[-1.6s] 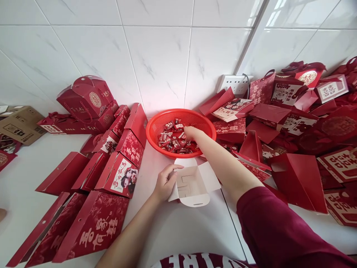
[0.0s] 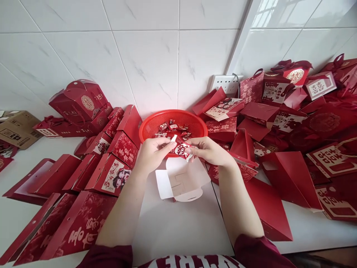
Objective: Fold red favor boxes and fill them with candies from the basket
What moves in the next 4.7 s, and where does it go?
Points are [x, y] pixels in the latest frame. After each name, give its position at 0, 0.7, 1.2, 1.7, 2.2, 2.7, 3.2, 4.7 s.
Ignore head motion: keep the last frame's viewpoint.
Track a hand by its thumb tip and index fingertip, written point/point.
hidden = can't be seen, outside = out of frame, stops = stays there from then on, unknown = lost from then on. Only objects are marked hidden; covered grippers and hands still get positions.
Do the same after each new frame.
red square candy packet: [182, 150] [180, 178] stops
small red and white candy: [173, 139] [163, 139] hidden hidden hidden hidden hidden hidden
dark red patterned candy: hidden hidden hidden hidden hidden [178, 130] [172, 158] [175, 187]
left hand: [177, 144]/[176, 146] [165, 140]/[166, 144] [181, 144]/[181, 139] [176, 147]/[184, 142] [177, 146]/[182, 140] [182, 136]/[183, 122] [174, 163]/[184, 149] unknown
right hand: [186, 150]/[182, 153] [185, 167]/[183, 170] [192, 153]/[194, 156] [191, 153]/[193, 149] [192, 153]/[194, 151] stops

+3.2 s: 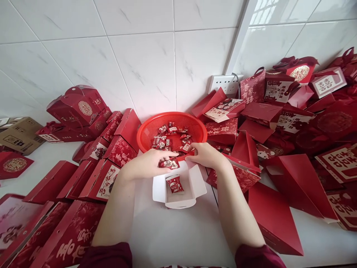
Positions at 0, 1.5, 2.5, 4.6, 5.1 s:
dark red patterned candy: [170, 163] [172, 194] stops

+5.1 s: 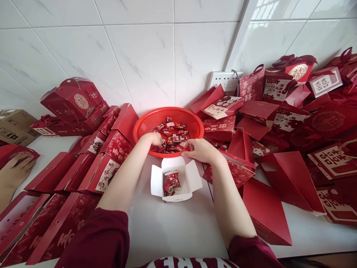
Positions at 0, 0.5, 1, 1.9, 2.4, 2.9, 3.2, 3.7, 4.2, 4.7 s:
red favor box with rounded flap and white interior: [176, 180] [176, 180] [176, 180] [176, 180] [176, 180] [176, 180] [176, 180] [176, 180] [176, 184] [168, 191]
red candy with round white label: hidden hidden hidden hidden [171, 141] [174, 145] [176, 146] [180, 191] [180, 191] hidden
left hand: [163, 147]/[159, 147] [163, 141]/[160, 146] [173, 152]/[168, 156] [173, 152]/[170, 154] [169, 147]/[175, 142] [168, 150]/[173, 145] [169, 149]/[172, 147] [169, 154]/[177, 148] [155, 168]/[157, 162] [138, 183]/[149, 165]
right hand: [184, 154]/[186, 151] [184, 153]/[187, 151] [184, 153]/[187, 151] [185, 153]/[186, 150] [185, 152]/[187, 150] [185, 152]/[186, 149] [185, 152]/[186, 149] [185, 153]/[186, 150] [188, 171]/[188, 163] [181, 170]/[175, 169]

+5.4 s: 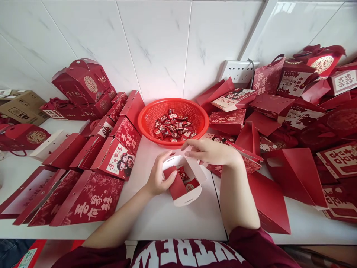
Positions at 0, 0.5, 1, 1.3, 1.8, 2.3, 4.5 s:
red favor box with rounded flap and white interior: [182, 179] [179, 176] [182, 178] [182, 176] [184, 178] [183, 181] [82, 120]
left hand: [175, 172]/[171, 152] [170, 165]/[172, 154] [191, 199]/[187, 168] [182, 180]/[190, 167] [185, 194]/[192, 175] [192, 196]/[187, 165] [98, 115]/[73, 109]
right hand: [188, 157]/[184, 155] [187, 161]/[182, 152] [189, 162]/[183, 156] [189, 155]/[187, 152] [190, 154]/[190, 152] [193, 153]/[193, 151] [193, 149]/[195, 151]

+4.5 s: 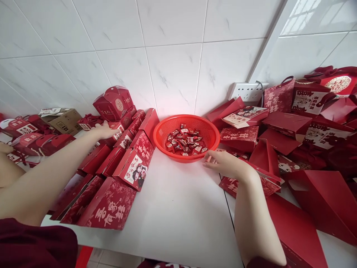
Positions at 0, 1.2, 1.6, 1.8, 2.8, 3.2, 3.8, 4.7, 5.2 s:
red floral favor box: [265, 183] [265, 183] [265, 183] [265, 183] [265, 183] [231, 183] [186, 170] [186, 174] [188, 180]
left hand: [124, 128]/[106, 123] [118, 247]/[138, 201] [183, 220]/[186, 198] [189, 204]/[194, 194] [194, 194]/[199, 179] [191, 187]/[193, 171] [176, 178]/[180, 170] [177, 184]/[181, 181] [182, 189]/[181, 182]
right hand: [206, 162]/[207, 165] [212, 161]/[212, 162] [243, 152]/[240, 151] [244, 160]/[243, 153] [304, 175]/[303, 175] [239, 163]/[234, 167] [197, 163]/[189, 163] [198, 174]/[193, 168] [202, 174]/[197, 169]

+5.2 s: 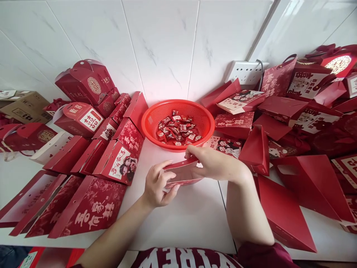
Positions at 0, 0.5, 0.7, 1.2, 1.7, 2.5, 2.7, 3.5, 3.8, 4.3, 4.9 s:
red floral favor box: [181, 173] [181, 169] [180, 170] [180, 172] [181, 171] [181, 174] [181, 174] [177, 171] [176, 169] [176, 166] [175, 166]
left hand: [175, 183]/[174, 176] [176, 182]/[173, 173] [175, 186]/[174, 179] [167, 178]/[175, 168] [171, 183]/[176, 164] [171, 176]/[177, 167] [172, 177]/[177, 169] [169, 194]/[172, 189] [163, 182]/[169, 181] [168, 171]/[167, 169] [168, 171]/[167, 167]
right hand: [197, 166]/[191, 162] [194, 162]/[185, 167] [195, 166]/[187, 172] [194, 171]/[187, 174] [193, 161]/[179, 158] [181, 161]/[181, 166] [181, 160]/[182, 166] [184, 157]/[181, 161] [182, 157]/[180, 163] [191, 131]/[190, 129] [180, 134]/[182, 132]

